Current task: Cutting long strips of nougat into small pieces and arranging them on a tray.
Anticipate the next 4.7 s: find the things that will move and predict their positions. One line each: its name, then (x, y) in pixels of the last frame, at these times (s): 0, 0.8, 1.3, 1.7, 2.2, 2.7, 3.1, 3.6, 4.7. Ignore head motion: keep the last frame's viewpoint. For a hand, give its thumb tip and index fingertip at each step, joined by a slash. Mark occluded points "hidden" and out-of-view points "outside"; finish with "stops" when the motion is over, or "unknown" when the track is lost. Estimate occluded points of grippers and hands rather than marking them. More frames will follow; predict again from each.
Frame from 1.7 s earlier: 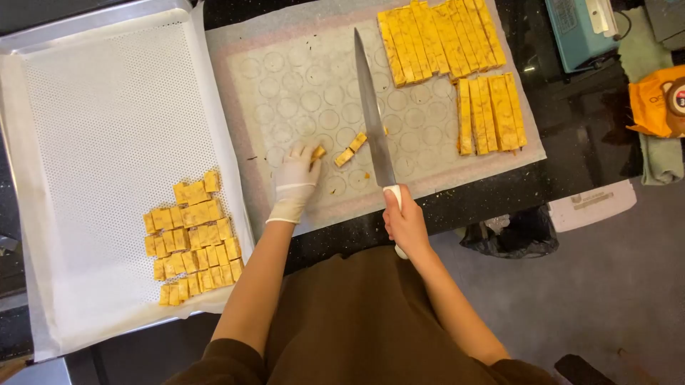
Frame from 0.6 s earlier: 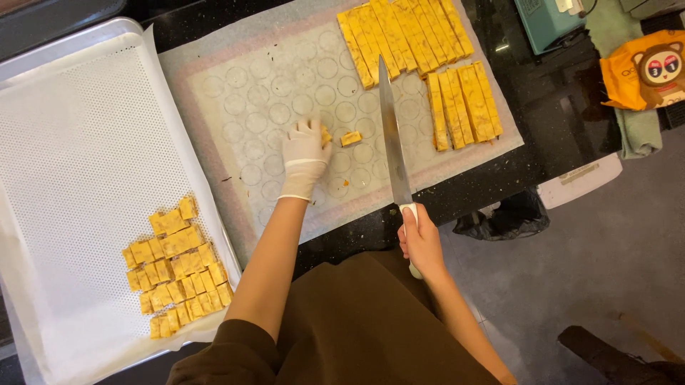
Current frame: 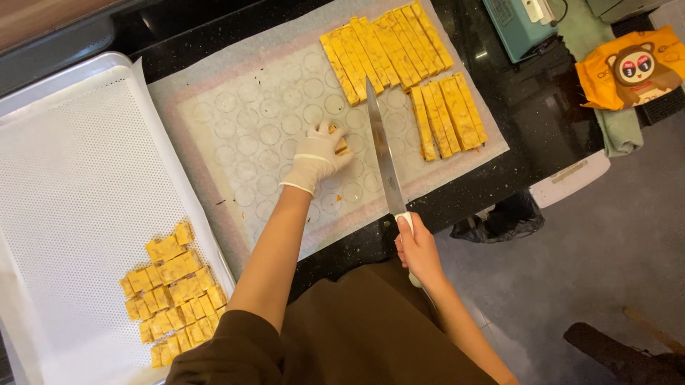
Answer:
long knife with white handle: (391, 184) (368, 194) (365, 183) (352, 191) (358, 187) (359, 190) (356, 190) (379, 191) (427, 154)
bunch of small nougat pieces: (339, 141) (340, 156) (270, 179) (102, 258) (130, 249) (147, 255) (128, 262) stops
yellow nougat strip: (339, 71) (339, 71) (339, 71) (339, 71) (339, 71) (339, 71) (339, 71) (339, 71) (339, 122)
left hand: (353, 157)/(346, 137) (349, 176)/(329, 124) (295, 186)/(264, 169) (120, 251)/(52, 272) (143, 245)/(98, 246) (166, 245)/(130, 230) (202, 235)/(199, 219) (275, 146)/(251, 111) (314, 119)/(313, 115)
right hand: (402, 220)/(394, 221) (382, 232)/(388, 225) (381, 225)/(381, 221) (372, 230)/(370, 230) (377, 226)/(374, 228) (377, 229)/(375, 229) (378, 228)/(376, 228) (393, 236)/(388, 229) (455, 193)/(448, 186)

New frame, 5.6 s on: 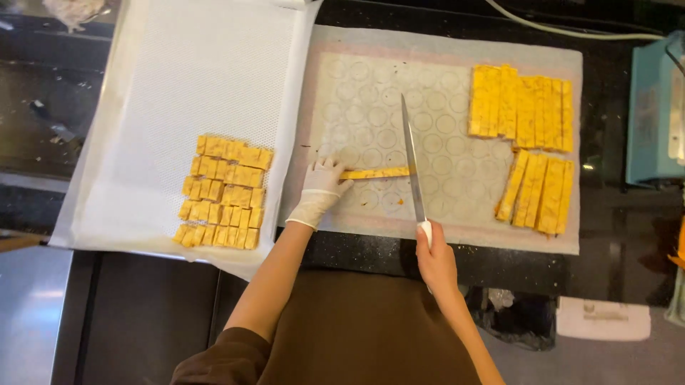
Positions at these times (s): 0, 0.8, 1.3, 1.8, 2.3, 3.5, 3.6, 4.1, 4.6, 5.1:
long knife with white handle: (416, 190) (398, 178) (395, 178) (395, 176) (396, 150) (381, 164) (376, 159) (362, 169) (357, 168) (385, 166)
left hand: (353, 184)/(350, 171) (357, 184)/(361, 171) (337, 187)/(339, 173) (336, 186)/(339, 176) (349, 188)/(346, 175) (350, 160)/(387, 136) (350, 157)/(384, 134) (336, 162)/(373, 144) (331, 169)/(364, 144) (351, 196)/(358, 165)
right hand: (422, 228)/(424, 226) (400, 217)/(404, 213) (394, 216)/(400, 215) (392, 213)/(400, 213) (393, 195)/(405, 177) (379, 202)/(387, 178) (373, 203)/(384, 177) (358, 208)/(368, 185) (355, 208)/(363, 184) (386, 212)/(394, 192)

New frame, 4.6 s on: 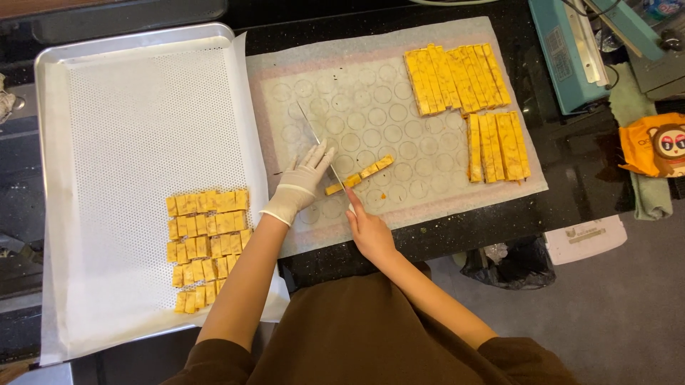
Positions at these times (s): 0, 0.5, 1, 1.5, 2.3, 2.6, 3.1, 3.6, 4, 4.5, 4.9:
long knife with white handle: (336, 176) (362, 166) (414, 186) (410, 183) (410, 185) (411, 185) (408, 185) (410, 187) (418, 190) stops
yellow nougat strip: (360, 175) (360, 175) (366, 174) (367, 174) (367, 175) (364, 180) (353, 183) (357, 177) (368, 164) (364, 153) (380, 157)
left hand: (310, 185)/(333, 152) (337, 205)/(334, 173) (345, 182)/(341, 166) (334, 184)/(333, 173) (345, 198)/(341, 181) (358, 197)/(349, 192) (345, 210)/(336, 176) (350, 195)/(340, 178) (372, 171)/(361, 151) (364, 162)/(352, 136) (383, 173)/(370, 141)
right hand: (349, 214)/(348, 189) (378, 208)/(377, 187) (421, 231)/(425, 208) (419, 228)/(421, 205) (420, 228)/(422, 207) (421, 229)/(423, 208) (418, 230)/(420, 210) (419, 229)/(422, 208) (425, 233)/(427, 213) stops

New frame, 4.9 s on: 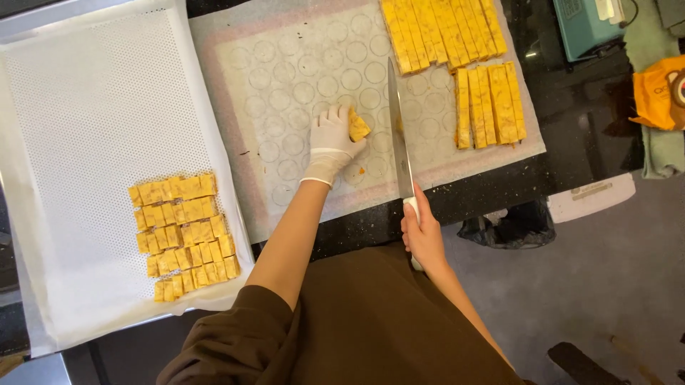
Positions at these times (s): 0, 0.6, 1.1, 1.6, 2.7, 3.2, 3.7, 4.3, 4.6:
long knife with white handle: (401, 160) (381, 163) (381, 165) (403, 164) (475, 147) (412, 158) (396, 150) (390, 140) (388, 138)
yellow nougat strip: (358, 126) (139, 140) (194, 162) (187, 164) stops
yellow nougat strip: (396, 36) (396, 36) (396, 36) (396, 36) (372, 21) (368, 144) stops
left hand: (363, 143)/(347, 108) (166, 139)/(109, 132) (217, 164)/(167, 154) (278, 102)/(228, 63) (359, 55)/(354, 24) (345, 159)/(338, 147) (333, 169)/(331, 141) (343, 168)/(340, 145) (342, 168)/(341, 146)
right hand: (409, 206)/(412, 184) (393, 202)/(397, 181) (392, 203)/(397, 182) (408, 203)/(414, 183) (479, 189)/(485, 168) (421, 198)/(424, 176) (405, 193)/(408, 168) (399, 182)/(402, 157) (397, 179)/(401, 153)

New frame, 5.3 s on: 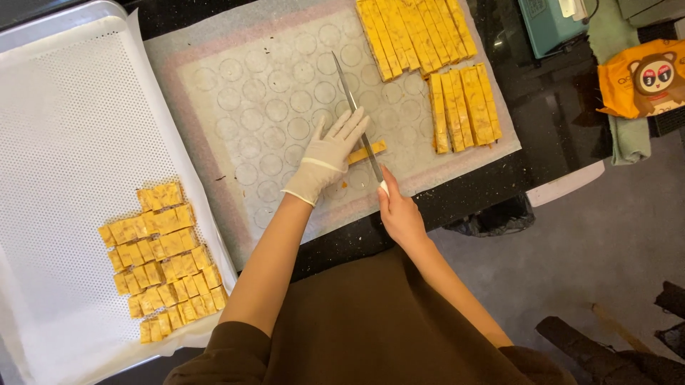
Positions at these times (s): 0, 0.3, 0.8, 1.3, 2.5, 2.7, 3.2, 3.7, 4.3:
long knife with white handle: (370, 154) (363, 137) (346, 146) (343, 149) (321, 155) (322, 154) (315, 144) (327, 170) (404, 171)
left hand: (337, 159)/(368, 119) (330, 147)/(359, 104) (318, 147)/(341, 110) (316, 147)/(338, 111) (299, 152)/(317, 114) (302, 152)/(319, 113) (294, 143)/(310, 106) (326, 192)/(315, 166) (350, 178)/(328, 152)
right hand: (381, 191)/(382, 168) (374, 175)/(374, 152) (360, 185)/(359, 160) (355, 187)/(355, 161) (333, 195)/(333, 168) (332, 195)/(332, 167) (323, 184)/(324, 159) (338, 203)/(337, 178) (412, 223)/(414, 195)

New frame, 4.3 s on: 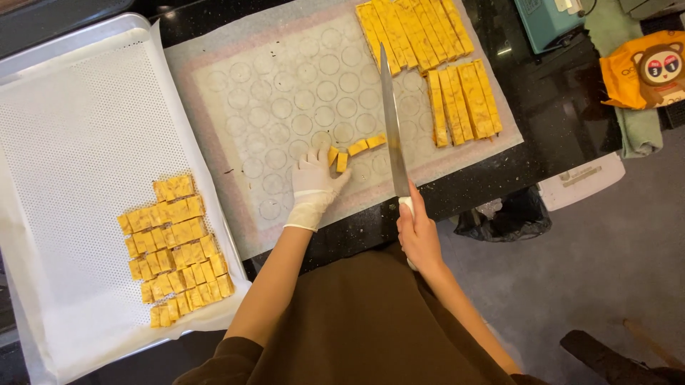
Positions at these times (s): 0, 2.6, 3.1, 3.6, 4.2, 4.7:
long knife with white handle: (397, 158) hidden (526, 94) (514, 112) (484, 140) (538, 104)
yellow nougat strip: (349, 153) (132, 186) (134, 189) (145, 192) (134, 195) (134, 195)
left hand: (350, 172)/(328, 147) (154, 179)/(100, 180) (155, 187)/(129, 179) (152, 193)/(151, 186) (378, 95)/(359, 42) (363, 77)/(361, 45)

